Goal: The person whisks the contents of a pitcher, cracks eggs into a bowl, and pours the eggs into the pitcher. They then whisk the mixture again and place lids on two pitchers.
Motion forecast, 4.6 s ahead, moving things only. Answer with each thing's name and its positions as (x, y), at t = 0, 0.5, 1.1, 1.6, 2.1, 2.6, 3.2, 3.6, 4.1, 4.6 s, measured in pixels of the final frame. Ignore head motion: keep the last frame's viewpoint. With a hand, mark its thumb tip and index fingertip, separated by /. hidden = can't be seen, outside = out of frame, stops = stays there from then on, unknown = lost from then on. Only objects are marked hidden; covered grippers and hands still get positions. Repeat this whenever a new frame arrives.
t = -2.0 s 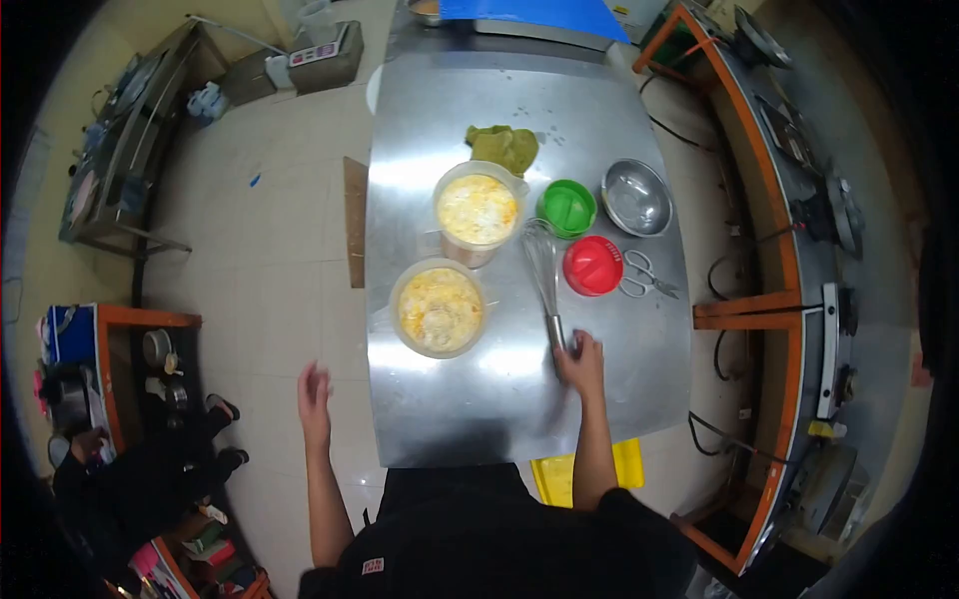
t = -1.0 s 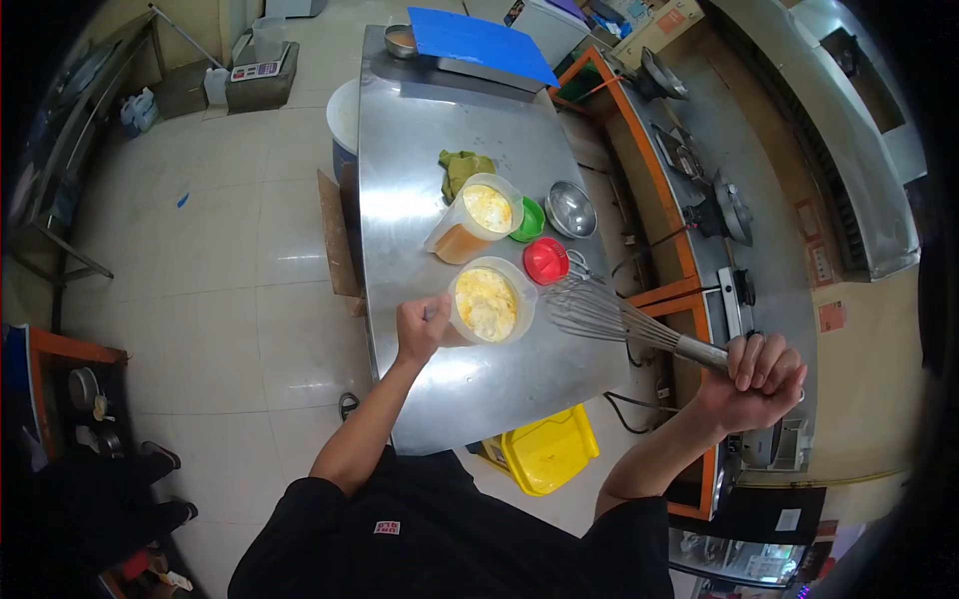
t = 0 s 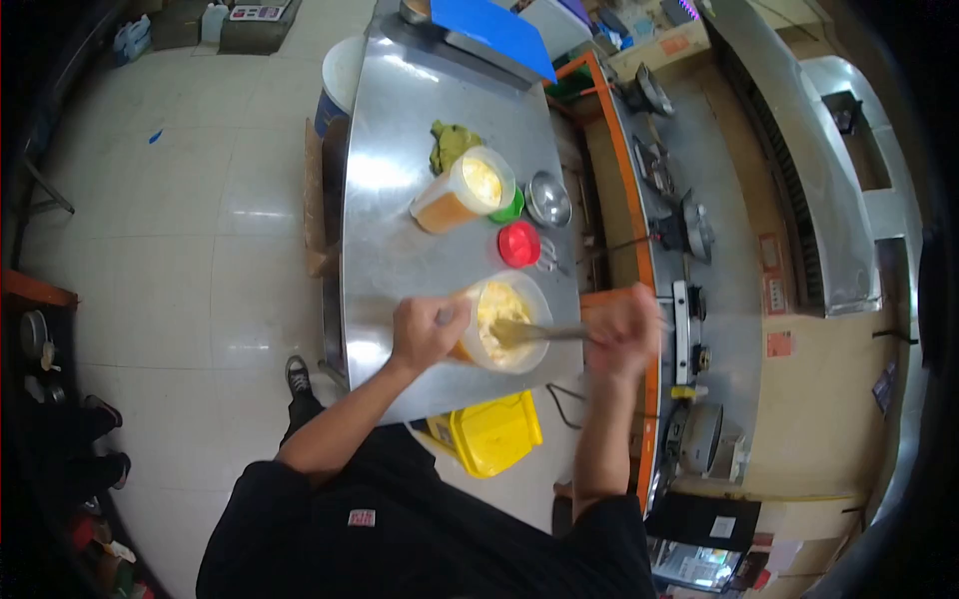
metal whisk: (554, 332) (576, 345) (610, 326) (578, 334) (563, 340) (579, 340) (540, 346) (574, 348) (545, 348) (554, 328)
clear plastic pitcher of egg mixture: (496, 323) (489, 329) (514, 321) (510, 310) (503, 326) (506, 320) (503, 327) (500, 338) (499, 335) (476, 313)
left hand: (469, 304)/(457, 318) (463, 295)/(446, 310) (497, 289)/(479, 306) (503, 272)/(478, 299) (488, 295)/(468, 311) (480, 292)/(464, 306) (477, 302)/(455, 319) (475, 307)/(457, 325) (471, 306)/(452, 325) (451, 285)/(438, 302)
right hand: (647, 288)/(637, 328) (689, 320)/(673, 354) (742, 283)/(726, 333) (668, 294)/(658, 332) (672, 320)/(657, 357) (683, 315)/(666, 353) (641, 319)/(630, 353) (656, 327)/(644, 361) (638, 334)/(624, 366) (650, 305)/(641, 346)

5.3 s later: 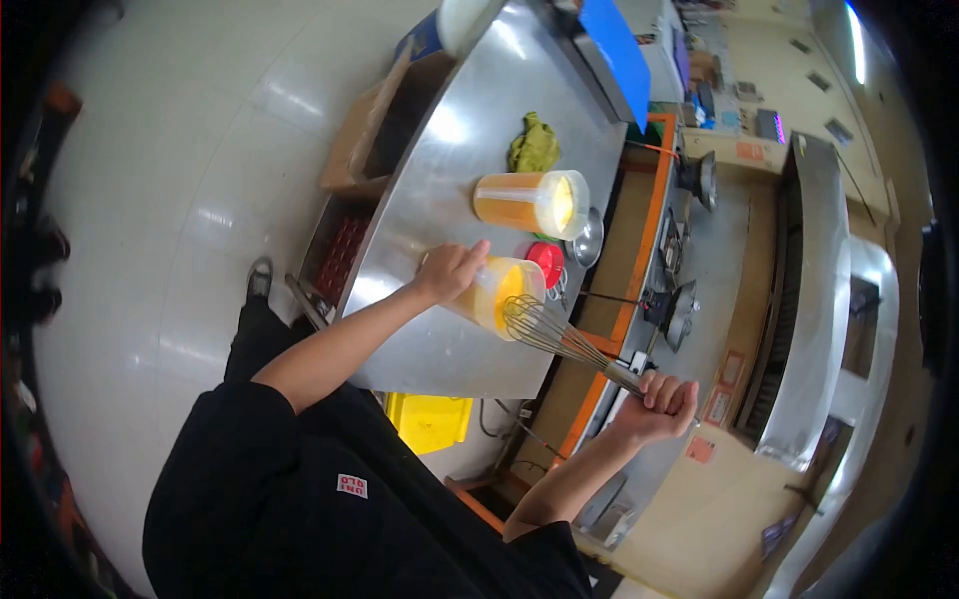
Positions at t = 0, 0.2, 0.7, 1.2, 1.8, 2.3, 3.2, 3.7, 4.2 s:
metal whisk: (596, 359) (584, 336) (555, 314) (536, 326) (539, 344) (544, 365) (535, 359) (539, 354) (568, 347)
clear plastic pitcher of egg mixture: (491, 294) (475, 288) (475, 288) (484, 298) (498, 325) (501, 333) (501, 328) (492, 319) (504, 329)
left hand: (483, 250)/(477, 272) (435, 213)/(443, 230) (426, 258)/(431, 242) (498, 274)/(476, 281) (497, 287)/(475, 298) (506, 290)/(487, 304) (509, 284)/(487, 295) (491, 286)/(470, 295) (506, 285)/(485, 295)
right hand: (700, 387)/(673, 414) (695, 366)/(671, 393) (649, 315)/(630, 343) (614, 324)/(594, 348) (642, 360)/(624, 390) (613, 364)/(597, 394) (615, 370)/(597, 392) (593, 355)/(574, 380) (644, 366)/(620, 386)

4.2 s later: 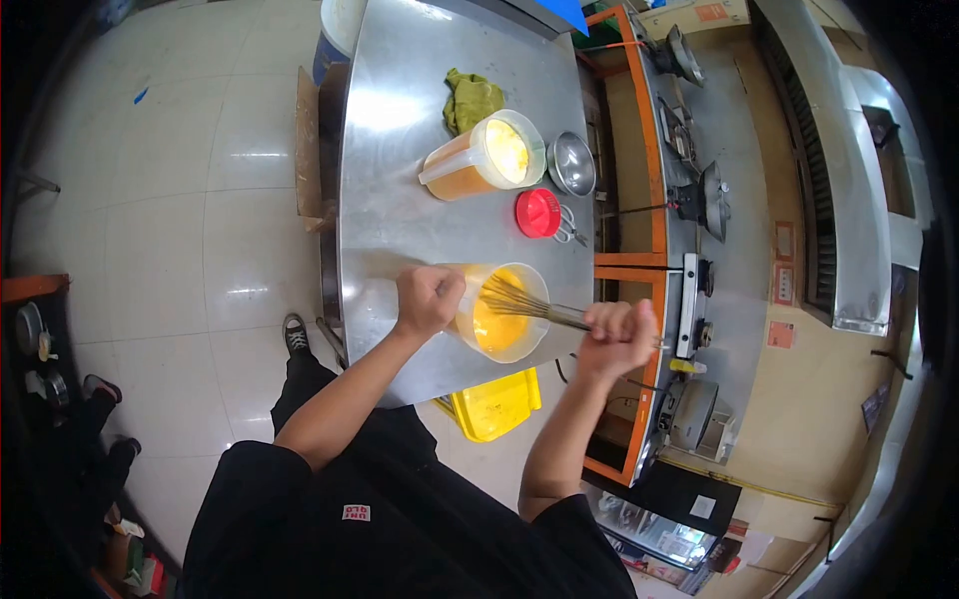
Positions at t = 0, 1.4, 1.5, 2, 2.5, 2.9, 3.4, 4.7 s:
metal whisk: (554, 313) (549, 287) (539, 269) (558, 230) stops
clear plastic pitcher of egg mixture: (493, 310) (478, 269) (482, 252) (470, 231) stops
left hand: (459, 273)/(447, 289) (439, 245)/(425, 266) (445, 234)/(430, 257) (445, 212)/(446, 213) (467, 411)/(466, 400) (415, 366)/(409, 360) (455, 279)/(441, 259) (405, 282)/(385, 272)
right hand: (651, 306)/(628, 339) (630, 267)/(605, 280) (599, 253)/(580, 258) (586, 369)/(574, 354) (530, 426)/(523, 422) (479, 419)/(473, 416) (455, 393)/(450, 390) (471, 298)/(467, 293)

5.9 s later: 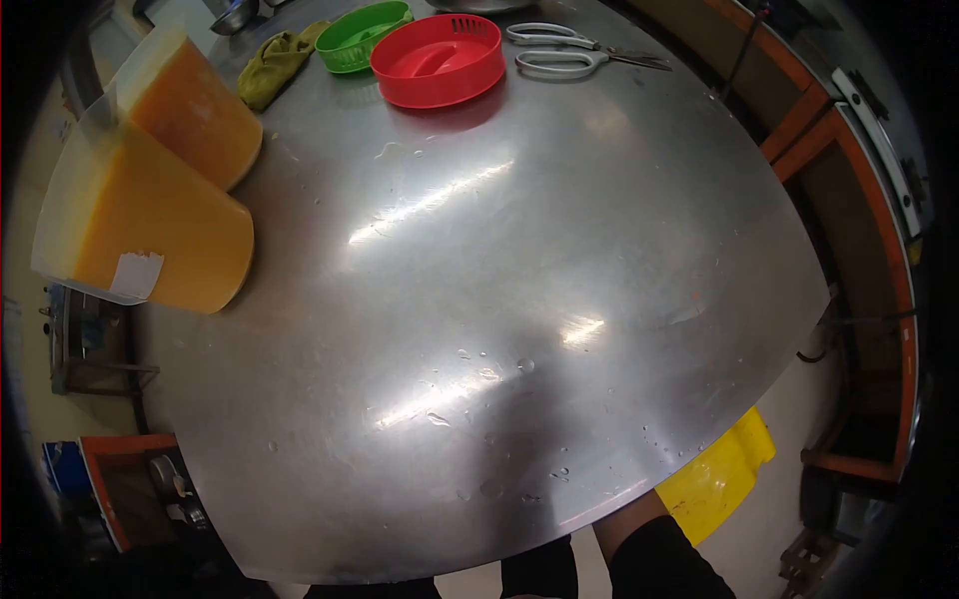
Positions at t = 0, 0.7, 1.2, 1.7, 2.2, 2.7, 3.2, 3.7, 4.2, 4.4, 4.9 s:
stainless steel bowl: (479, 3) (479, 3) (479, 3) (479, 3) outside (638, 31) (570, 186) (556, 161) stops
pair of brown eggs: hidden hidden outside (271, 147) (295, 158) (243, 335) (138, 396) (263, 490) (218, 412) (180, 369) (367, 125)
brown egg: hidden hidden (713, 564) outside (558, 10) (574, 60) (597, 167) (607, 381) (340, 324) (322, 269) (519, 50)
brown egg: hidden hidden (717, 593) (687, 8) (737, 58) (796, 141) (650, 399) (557, 449) (357, 405) (342, 424) (505, 178)
left hand: (356, 387)/(356, 380) (361, 447)/(372, 438) outside (273, 89)/(294, 114) (293, 107)/(316, 136) (249, 291)/(285, 282) (108, 288)/(196, 297) (217, 415)/(307, 425) (200, 377)/(252, 330) (149, 303)/(231, 268) (372, 33)/(419, 80)
right hand: (525, 335)/(517, 329) (539, 355)/(528, 348) (736, 571)/(728, 562) outside outside/(540, 4) (754, 83)/(781, 101) (662, 290)/(660, 352) (573, 388)/(591, 337) (363, 273)/(336, 288) (379, 164)/(344, 186) outside/(506, 53)

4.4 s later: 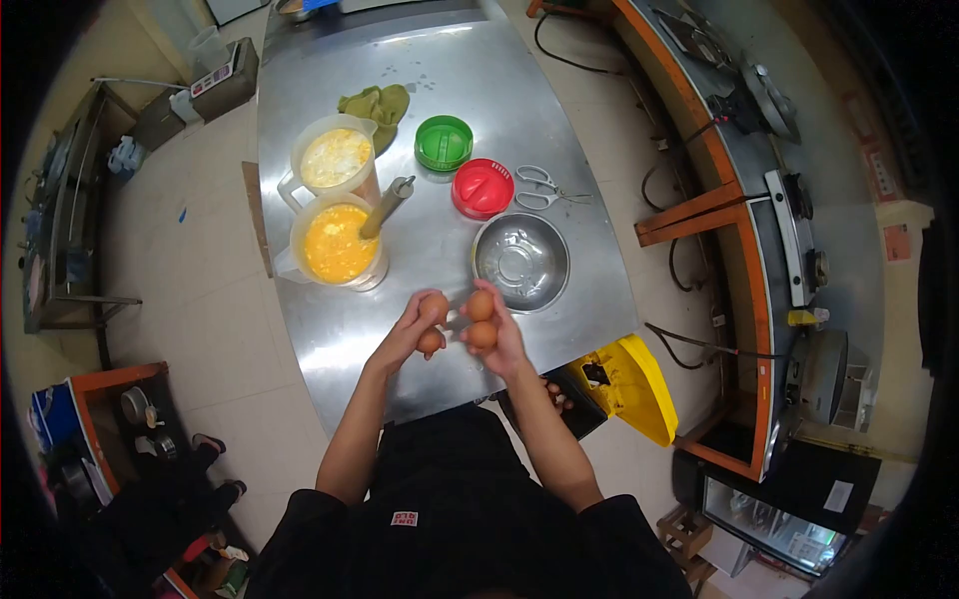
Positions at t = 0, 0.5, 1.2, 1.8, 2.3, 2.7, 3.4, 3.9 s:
pair of brown eggs: (432, 323) (491, 277) (497, 277) (502, 280) (487, 273) (464, 289) (449, 296) (452, 297)
brown egg: (479, 305) (525, 266) (526, 265) (537, 265) (533, 268) (537, 260) (524, 257) (529, 252)
brown egg: (482, 334) (515, 298) (513, 294) (520, 281) (511, 274) (487, 290) (471, 298) (475, 296)
left hand: (438, 309)/(440, 295) (501, 264)/(498, 255) (504, 267)/(504, 260) (488, 257)/(520, 266) (469, 247)/(509, 258) (445, 263)/(483, 273) (426, 269)/(473, 282) (431, 269)/(473, 281)
right hand: (499, 294)/(479, 284) (529, 258)/(521, 254) (532, 256)/(524, 249) (546, 254)/(546, 253) (547, 256)/(535, 256) (528, 263)/(531, 253) (517, 271)/(522, 253) (523, 261)/(527, 234)

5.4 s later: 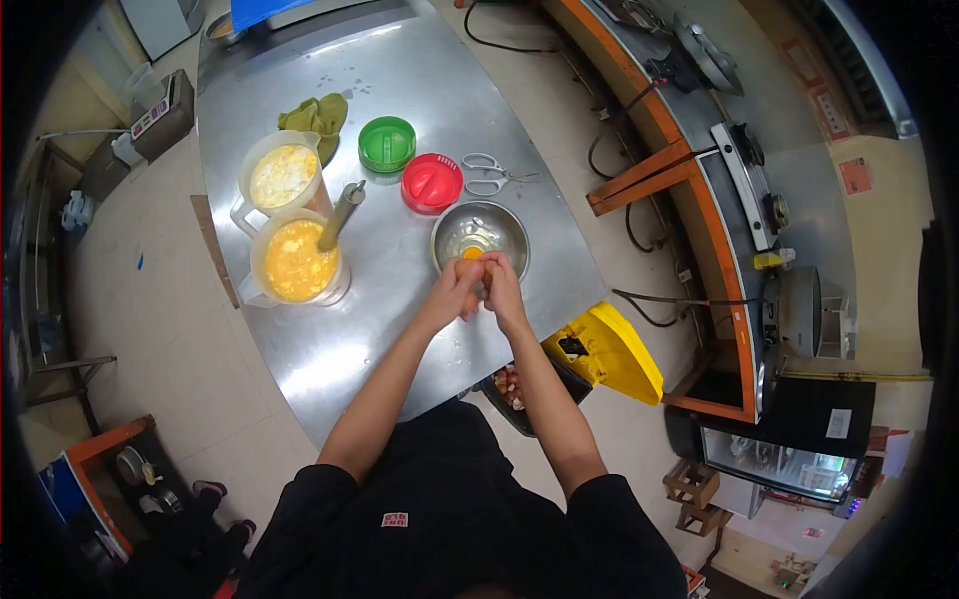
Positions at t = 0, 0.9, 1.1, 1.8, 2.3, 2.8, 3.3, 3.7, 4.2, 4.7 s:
stainless steel bowl: (479, 246) (479, 246) (479, 246) (479, 246) (479, 246) (479, 246) (479, 246) (470, 236) (488, 218) (413, 111)
pair of brown eggs: (469, 286) (442, 282) (440, 283) (435, 286) (437, 291) (424, 295) (423, 310) (393, 332) (358, 348) (347, 360)
brown egg: (487, 276) (488, 252) (488, 254) (497, 248) (506, 231) (579, 371) hidden hidden hidden hidden
left hand: (473, 263)/(471, 264) (443, 262)/(446, 266) (440, 262)/(442, 266) (435, 266)/(439, 271) (434, 270)/(438, 274) (417, 270)/(425, 277) (415, 286)/(427, 292) (381, 311)/(396, 312) (342, 329)/(360, 329) (329, 344)/(347, 341)
right hand: (496, 262)/(487, 259) (487, 260)/(493, 242) (485, 262)/(489, 243) (499, 258)/(496, 230) (500, 241)/(504, 213) (570, 382)/(573, 357) (526, 284)/(516, 286) (507, 255)/(504, 261) (539, 236)/(539, 245) (481, 118)/(481, 131)

